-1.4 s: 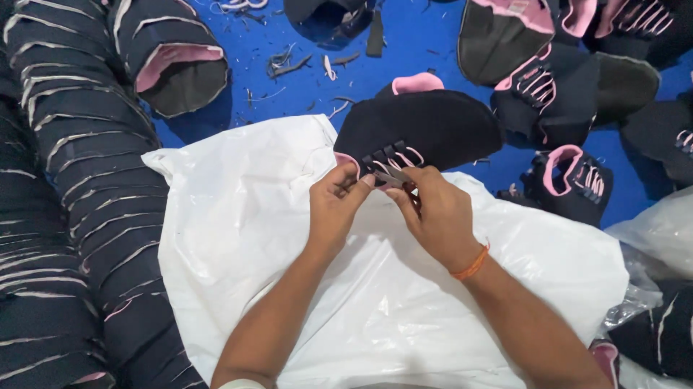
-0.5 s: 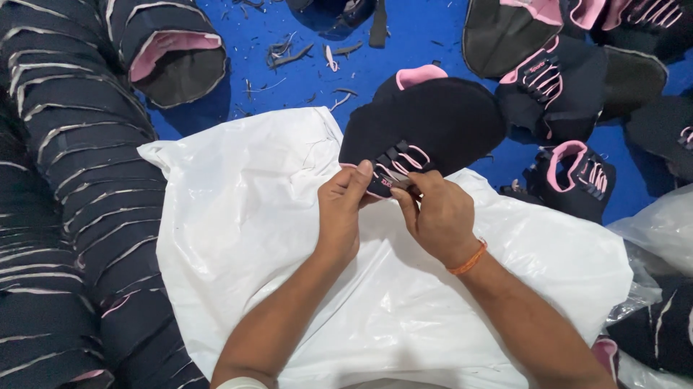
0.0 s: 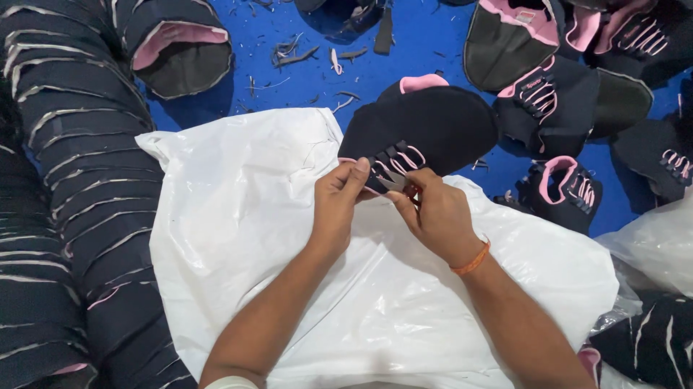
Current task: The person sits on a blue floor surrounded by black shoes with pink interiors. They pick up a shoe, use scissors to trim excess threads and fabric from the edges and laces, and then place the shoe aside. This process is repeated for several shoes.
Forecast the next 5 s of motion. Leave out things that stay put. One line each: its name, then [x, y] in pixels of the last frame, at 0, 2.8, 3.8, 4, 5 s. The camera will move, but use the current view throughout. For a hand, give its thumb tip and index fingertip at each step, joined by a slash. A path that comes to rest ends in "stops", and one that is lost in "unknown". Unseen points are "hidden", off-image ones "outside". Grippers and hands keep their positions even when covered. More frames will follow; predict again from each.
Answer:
black shoe upper with pink lining: [417, 135] [464, 178] [414, 190] [414, 190] [400, 190]
small red-handled thread scissors: [397, 184] hidden [397, 213] [387, 209] [439, 178]
left hand: [360, 161]/[376, 180] [431, 183]/[431, 182] [362, 185]/[356, 189] [364, 190]/[358, 192] [361, 186]/[358, 185]
right hand: [391, 193]/[408, 177] [482, 180]/[478, 176] [394, 228]/[409, 202] [386, 224]/[398, 209] [433, 193]/[448, 177]

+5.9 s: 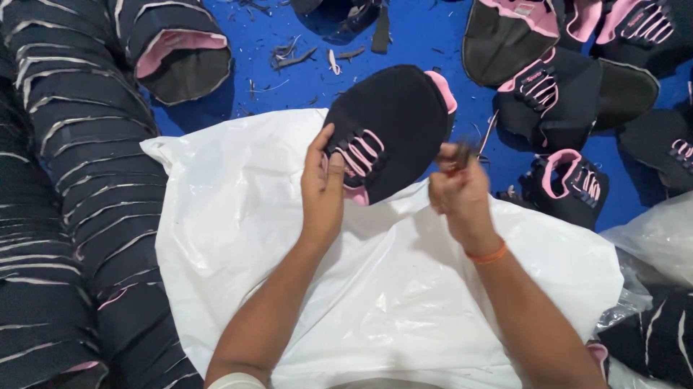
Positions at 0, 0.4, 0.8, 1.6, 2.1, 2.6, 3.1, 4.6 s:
black shoe upper with pink lining: [388, 132] [413, 135] [408, 133] [400, 183] [398, 170] [383, 167] [376, 173] [402, 166]
small red-handled thread scissors: [462, 156] [467, 153] [472, 150] [488, 134] [466, 160] [433, 177] hidden [470, 156]
left hand: [343, 156]/[337, 128] [367, 181]/[358, 136] [374, 187]/[362, 141] [371, 206]/[391, 187] [377, 200]/[388, 189] [375, 183]/[381, 160] [372, 178]/[373, 168] [377, 184]/[372, 139]
right hand: [443, 166]/[437, 152] [432, 158]/[435, 162] [440, 154]/[443, 163] [479, 140]/[446, 138] [436, 178]/[427, 155] [413, 186]/[416, 159] [401, 190]/[405, 161] [430, 171]/[432, 157]

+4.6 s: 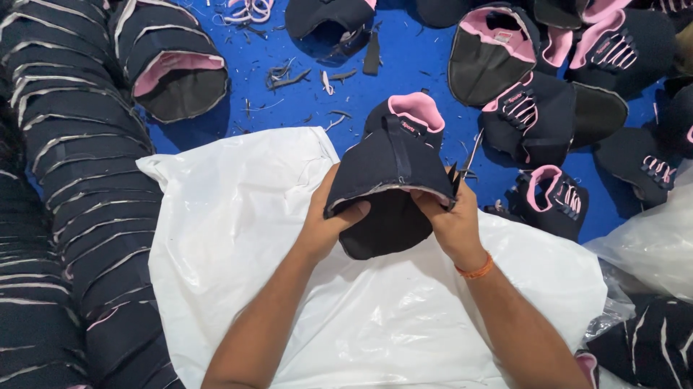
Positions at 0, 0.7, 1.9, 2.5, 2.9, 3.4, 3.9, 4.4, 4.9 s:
black shoe upper with pink lining: [390, 189] [363, 196] stops
small red-handled thread scissors: [455, 182] [371, 238] [370, 193] [376, 191] stops
left hand: [366, 207]/[362, 163] [351, 185]/[342, 167] [354, 194]/[348, 165] [345, 196]/[350, 166] [341, 198]/[353, 165] [346, 192]/[352, 161] [344, 194]/[350, 160] [345, 197]/[355, 165] [347, 191]/[348, 163]
right hand: [416, 194]/[419, 181] [370, 247]/[377, 216] [368, 205]/[376, 184] [373, 203]/[385, 187] [375, 205]/[389, 188] [377, 200]/[388, 183] [375, 207]/[391, 189] [373, 211]/[386, 193] [375, 209]/[392, 190]

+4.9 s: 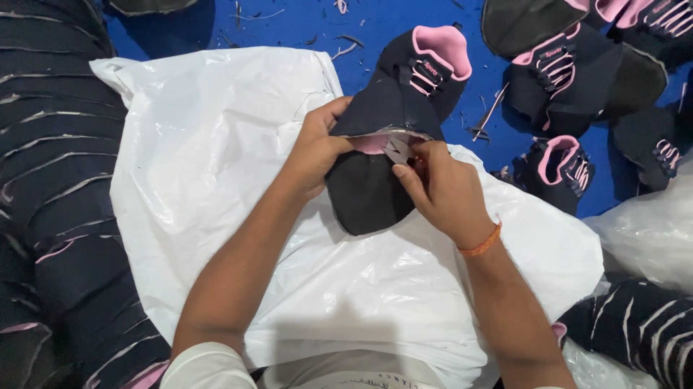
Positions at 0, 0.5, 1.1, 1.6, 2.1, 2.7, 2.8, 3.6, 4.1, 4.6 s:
black shoe upper with pink lining: [381, 149] [377, 146] [382, 133] [384, 133] [428, 102] [420, 138] [423, 140] [448, 115] [443, 169] [438, 177]
small red-handled thread scissors: [401, 152] [402, 156] [406, 161] [440, 143] [500, 146] [499, 162] [499, 162] [531, 127] [525, 146] [518, 167]
left hand: [367, 144]/[374, 112] [364, 137]/[368, 102] [360, 140]/[365, 97] [351, 152]/[364, 99] [365, 155]/[372, 103] [377, 151]/[385, 118] [377, 150]/[387, 116] [401, 131]/[405, 98] [399, 227]/[397, 229] [388, 210]/[388, 216]
right hand: [397, 169]/[418, 151] [396, 171]/[415, 154] [397, 176]/[420, 155] [440, 156]/[443, 147] [471, 160]/[462, 144] [466, 181]/[463, 125] [461, 178]/[462, 125] [496, 152]/[485, 140] [516, 169]/[486, 155] [499, 189]/[468, 157]

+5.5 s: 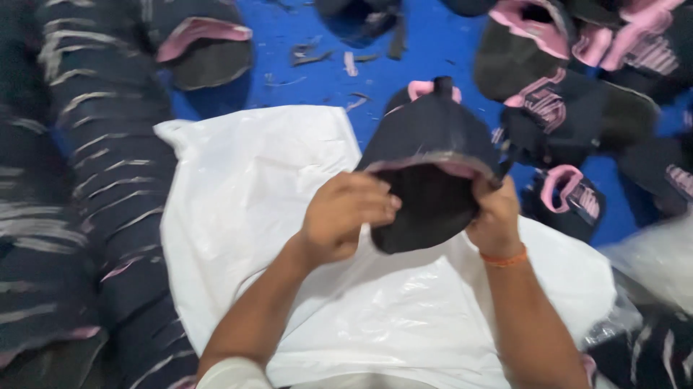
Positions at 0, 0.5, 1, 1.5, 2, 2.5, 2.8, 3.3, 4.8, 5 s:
black shoe upper with pink lining: [428, 171] [341, 92] [157, 178] [41, 328] [38, 306] [42, 317] [39, 317] [11, 323] hidden hidden
small red-handled thread scissors: [500, 171] [450, 161] hidden hidden hidden [438, 139] [435, 147] [417, 167] [553, 141] [526, 142]
black shoe upper with pink lining: [355, 15] [355, 15] [355, 15] [355, 15] [355, 15] [355, 15] [355, 15] [355, 15] outside outside
left hand: [367, 210]/[377, 204] [316, 116]/[306, 88] [102, 216]/[77, 171] [15, 374]/[6, 352] [23, 352]/[6, 333] [43, 311]/[29, 308] outside outside/[9, 301] [383, 4]/outside outside
right hand: [477, 178]/[468, 154] [426, 160]/[419, 156] [447, 137]/[446, 131] [444, 136]/[443, 134] [437, 130]/[439, 132] [428, 152]/[428, 147] [426, 156]/[427, 147] [421, 176]/[417, 159] [539, 131]/[527, 127] [512, 132]/[503, 131]

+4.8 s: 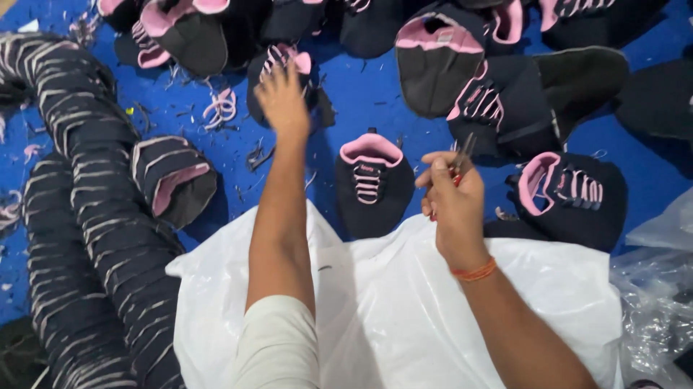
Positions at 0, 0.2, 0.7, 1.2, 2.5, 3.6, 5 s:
small red-handled thread scissors: [460, 164] [435, 175] [382, 212] [376, 183] [399, 191] [336, 255] [350, 235]
black shoe upper with pink lining: [281, 81] [278, 80] [278, 238] [234, 247] [250, 243] [279, 259] [286, 271]
left hand: [293, 92]/[288, 65] [256, 90]/[252, 74] [348, 268]/[344, 251] [276, 256]/[296, 220] [307, 251]/[316, 238] [301, 260]/[301, 250] [323, 255]/[322, 249]
right hand: [438, 161]/[427, 161] [413, 173]/[408, 173] [347, 230]/[357, 202] [360, 192]/[350, 183] [361, 197]/[373, 179] [325, 258]/[327, 245] [338, 250]/[347, 233]

